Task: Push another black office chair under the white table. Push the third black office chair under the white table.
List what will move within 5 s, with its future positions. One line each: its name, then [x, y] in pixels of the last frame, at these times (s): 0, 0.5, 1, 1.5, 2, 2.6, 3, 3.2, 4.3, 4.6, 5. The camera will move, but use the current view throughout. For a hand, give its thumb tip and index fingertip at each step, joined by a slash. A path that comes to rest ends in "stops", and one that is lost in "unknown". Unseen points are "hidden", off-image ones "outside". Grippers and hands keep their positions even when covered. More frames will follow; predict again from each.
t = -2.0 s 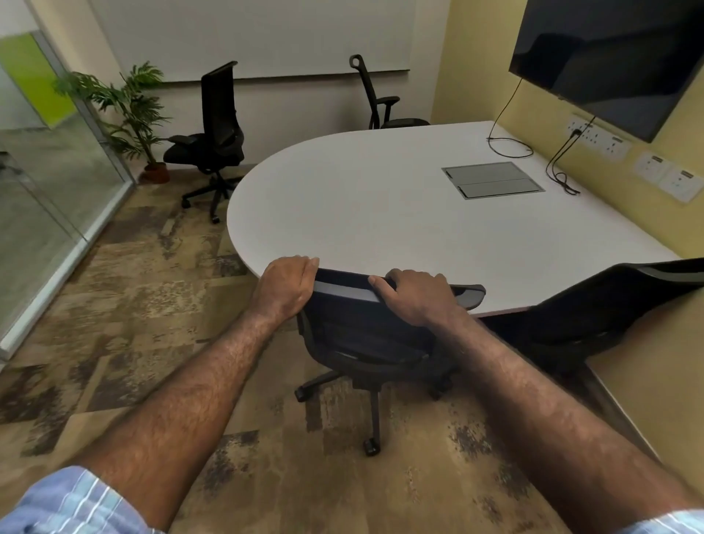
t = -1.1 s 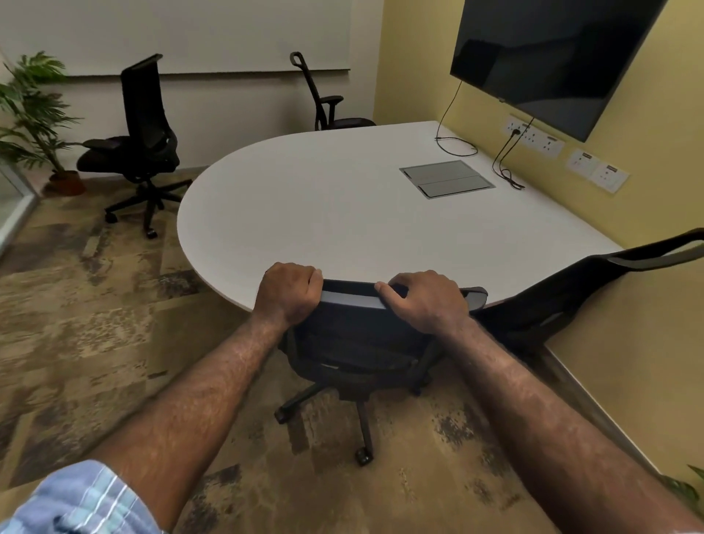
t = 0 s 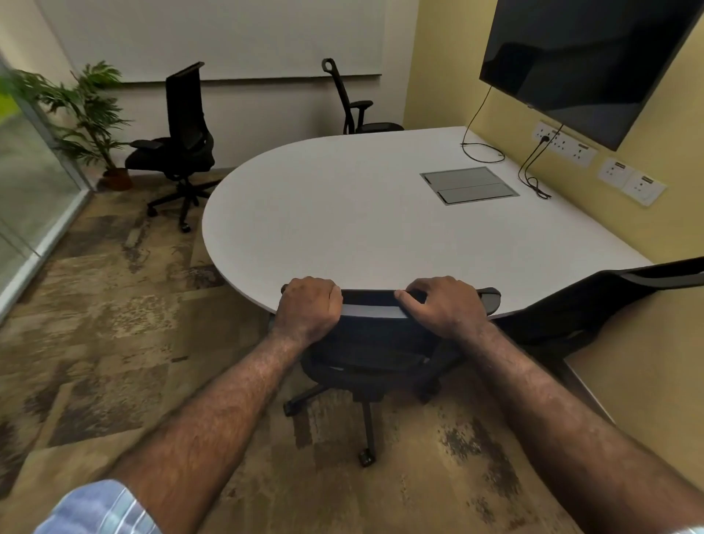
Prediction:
left hand: [330, 288]/[323, 308] [359, 277]/[345, 280] [242, 272]/[237, 270] [227, 270]/[227, 270] [203, 270]/[205, 268] [250, 260]/[249, 260] [195, 256]/[195, 253] [162, 259]/[167, 255] [116, 205]/[101, 203] [111, 184]/[98, 179] [106, 160]/[97, 156]
right hand: [396, 289]/[409, 295] [378, 282]/[398, 268] [289, 298]/[315, 281] [263, 285]/[297, 285] [246, 274]/[282, 281] [262, 268]/[295, 259] [200, 261]/[239, 251] [163, 264]/[206, 253] [134, 205]/[156, 200] [123, 182]/[145, 178] [116, 160]/[136, 155]

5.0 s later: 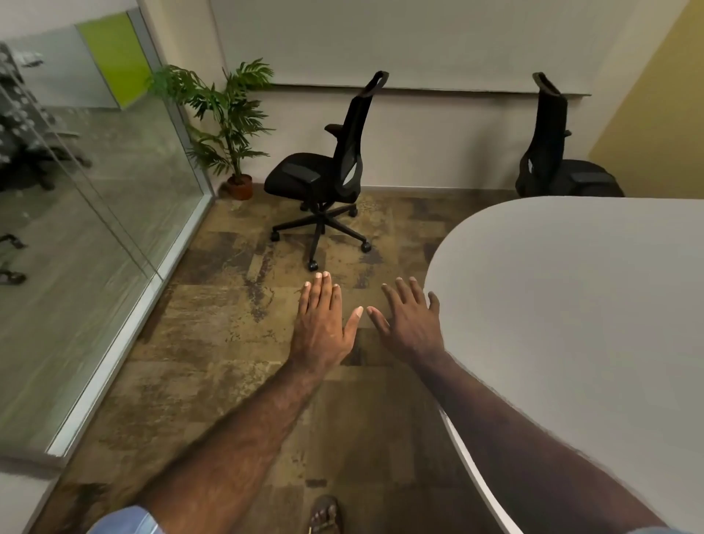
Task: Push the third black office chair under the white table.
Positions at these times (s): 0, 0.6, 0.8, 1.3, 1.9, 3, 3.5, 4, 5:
left hand: [357, 308]/[331, 284] [362, 222]/[346, 211] [373, 198]/[359, 189] [406, 159]/[395, 157] [439, 128]/[432, 124] [514, 94]/[511, 94] [533, 80]/[537, 79] [548, 70]/[552, 74] [548, 88]/[547, 92]
right hand: [369, 306]/[383, 282] [368, 221]/[385, 207] [381, 197]/[397, 186] [413, 160]/[428, 152] [444, 132]/[460, 122] [513, 101]/[530, 92] [536, 81]/[553, 74] [553, 71]/[566, 83] [554, 86]/[562, 103]

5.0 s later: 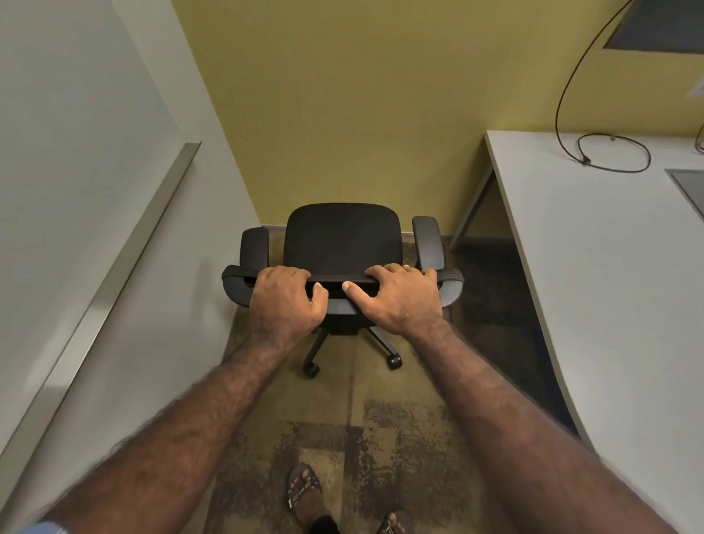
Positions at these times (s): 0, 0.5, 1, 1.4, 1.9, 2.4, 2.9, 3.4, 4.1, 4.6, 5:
black office chair: [343, 284] [366, 310] [398, 318] [425, 299] [432, 277] [451, 251] [469, 233] [476, 202] [484, 175] [478, 163] [468, 161]
left hand: [316, 284]/[304, 281] [352, 326]/[340, 319] [379, 333]/[370, 323] [388, 279]/[385, 275] [395, 215]/[400, 219] [429, 184]/[427, 191] [469, 179]/[462, 181] [481, 143]/[472, 152] [497, 125]/[488, 134] [493, 125]/[478, 134] [485, 128]/[464, 134]
right hand: [344, 283]/[368, 273] [388, 327]/[411, 314] [418, 344]/[441, 340] [417, 298]/[446, 304] [413, 238]/[438, 256] [439, 201]/[458, 216] [463, 174]/[481, 195] [473, 142]/[489, 166] [493, 120]/[503, 147] [485, 115]/[492, 145] [479, 126]/[484, 151]

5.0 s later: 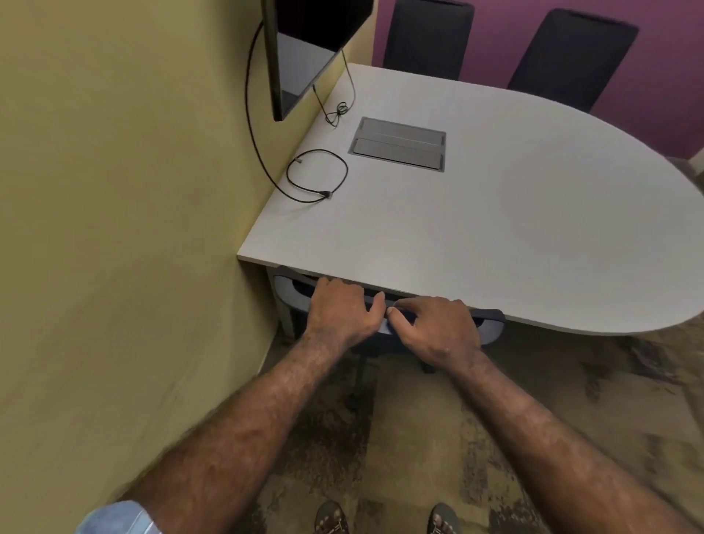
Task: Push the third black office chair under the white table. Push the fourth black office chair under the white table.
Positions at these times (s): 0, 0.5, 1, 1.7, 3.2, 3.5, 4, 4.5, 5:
black office chair: [385, 325] [373, 310] [397, 309] [300, 288] stops
left hand: [382, 293]/[355, 317] [372, 277]/[351, 299] [397, 270]/[376, 293] [602, 327]/[584, 318] outside outside outside outside outside
right hand: [390, 303]/[396, 305] [383, 293]/[391, 302] [410, 297]/[402, 274] [618, 351]/[611, 311] outside outside outside outside outside

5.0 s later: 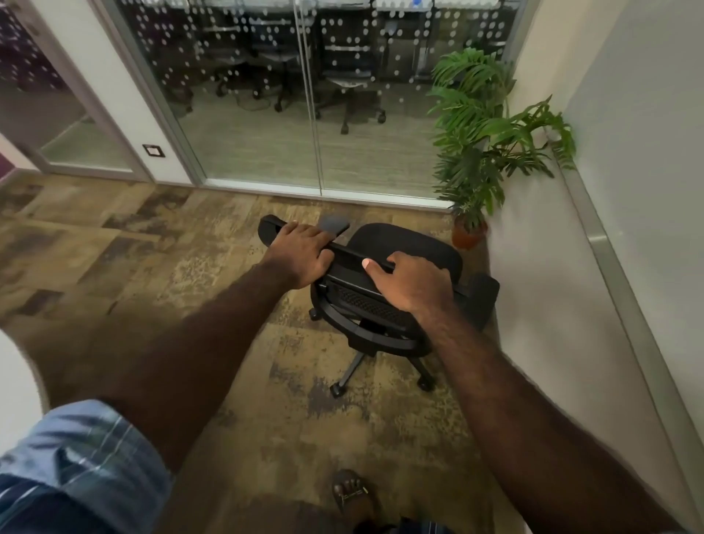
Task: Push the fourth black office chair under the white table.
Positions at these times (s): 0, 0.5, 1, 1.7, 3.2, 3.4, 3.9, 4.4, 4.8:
black office chair: [376, 292] [375, 299] [364, 316] [317, 364] [223, 438] [202, 458] [157, 520] outside outside
left hand: [329, 248]/[328, 236] [325, 257]/[323, 252] [306, 292]/[304, 289] [246, 382]/[239, 377] [149, 520]/outside outside outside outside outside
right hand: [365, 258]/[389, 262] [363, 269]/[384, 269] [349, 301]/[369, 305] [291, 388]/[318, 364] [182, 479]/[197, 449] [155, 506]/[173, 466] outside/[93, 527] outside outside

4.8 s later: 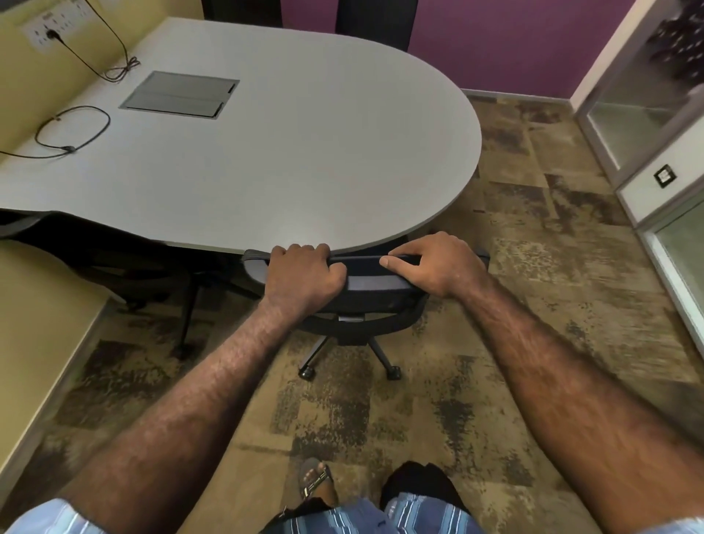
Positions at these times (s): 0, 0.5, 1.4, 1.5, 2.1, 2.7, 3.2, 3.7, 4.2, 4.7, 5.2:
black office chair: [357, 297] [372, 299] [370, 278] [362, 274] [345, 270] [321, 275] [325, 288] [334, 301] [360, 297] [349, 263] [369, 245]
left hand: [336, 262]/[320, 266] [338, 270]/[324, 274] [330, 251]/[313, 261] [321, 245]/[306, 258] [302, 236]/[286, 249] [271, 236]/[267, 245] [285, 252]/[278, 259] [289, 267]/[282, 272] [311, 264]/[306, 266] [302, 224]/[296, 228] [329, 213]/[322, 223]
right hand: [381, 254]/[387, 252] [386, 260]/[391, 256] [374, 230]/[375, 233] [368, 224]/[370, 229] [346, 219]/[356, 228] [324, 221]/[341, 232] [336, 232]/[353, 240] [345, 252]/[362, 258] [373, 250]/[387, 260] [355, 213]/[372, 226] [381, 190]/[390, 202]

